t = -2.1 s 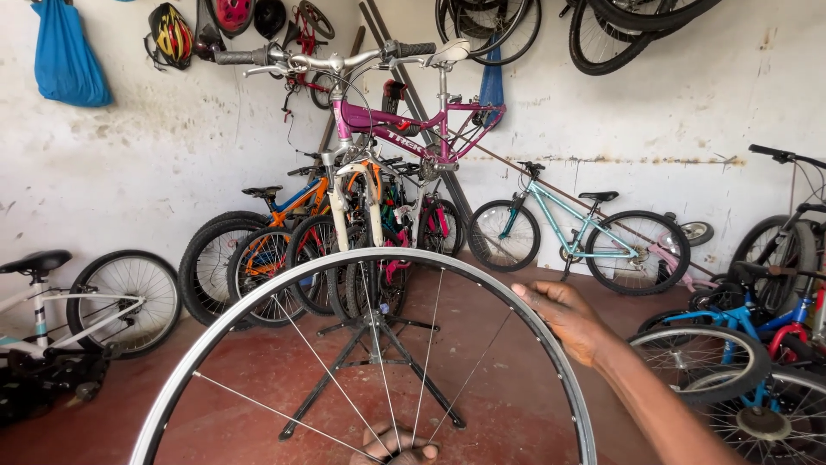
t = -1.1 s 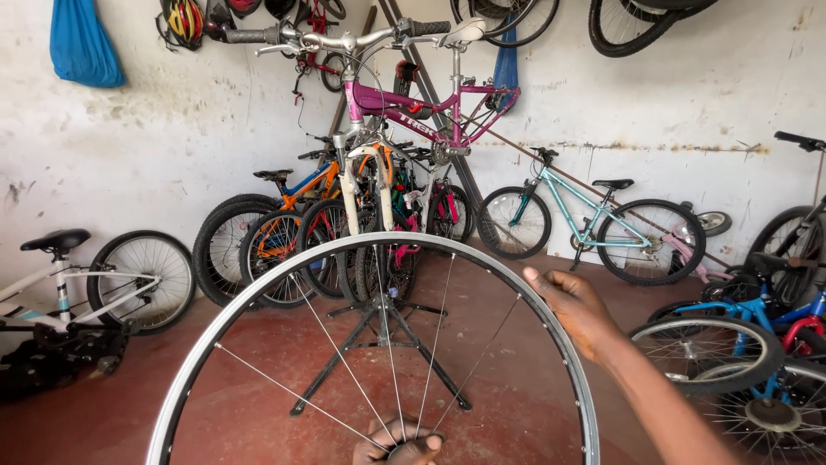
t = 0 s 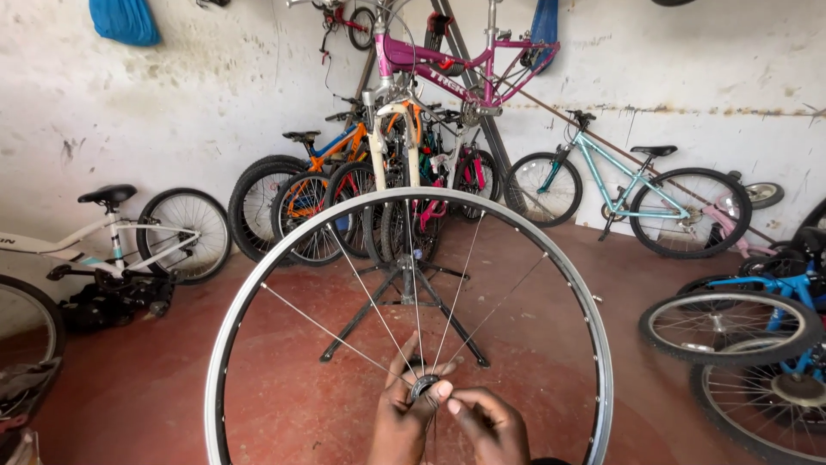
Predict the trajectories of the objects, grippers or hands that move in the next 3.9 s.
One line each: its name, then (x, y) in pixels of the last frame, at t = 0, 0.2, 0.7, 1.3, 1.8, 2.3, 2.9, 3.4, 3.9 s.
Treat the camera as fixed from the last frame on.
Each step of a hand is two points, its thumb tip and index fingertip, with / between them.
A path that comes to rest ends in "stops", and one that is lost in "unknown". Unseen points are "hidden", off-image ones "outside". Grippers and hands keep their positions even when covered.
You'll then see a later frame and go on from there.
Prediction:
small metal spoke nipples: hidden hidden hidden hidden hidden (478, 417) (496, 413) (515, 417) (533, 410)
left hand: (447, 387)/(449, 368) (445, 373)/(444, 354) (435, 373)/(443, 365) (437, 368)/(451, 372) (440, 380)/(452, 384) (439, 380)/(451, 385) (440, 377)/(451, 387) (442, 376)/(456, 384) (451, 375)/(457, 386)
right hand: (451, 405)/(446, 404) (480, 394)/(478, 387) (455, 401)/(429, 433) (478, 362)/(464, 362) (510, 365)/(486, 369) (473, 394)/(454, 390) (492, 387)/(473, 389) (517, 399)/(492, 395) (525, 386)/(513, 384)

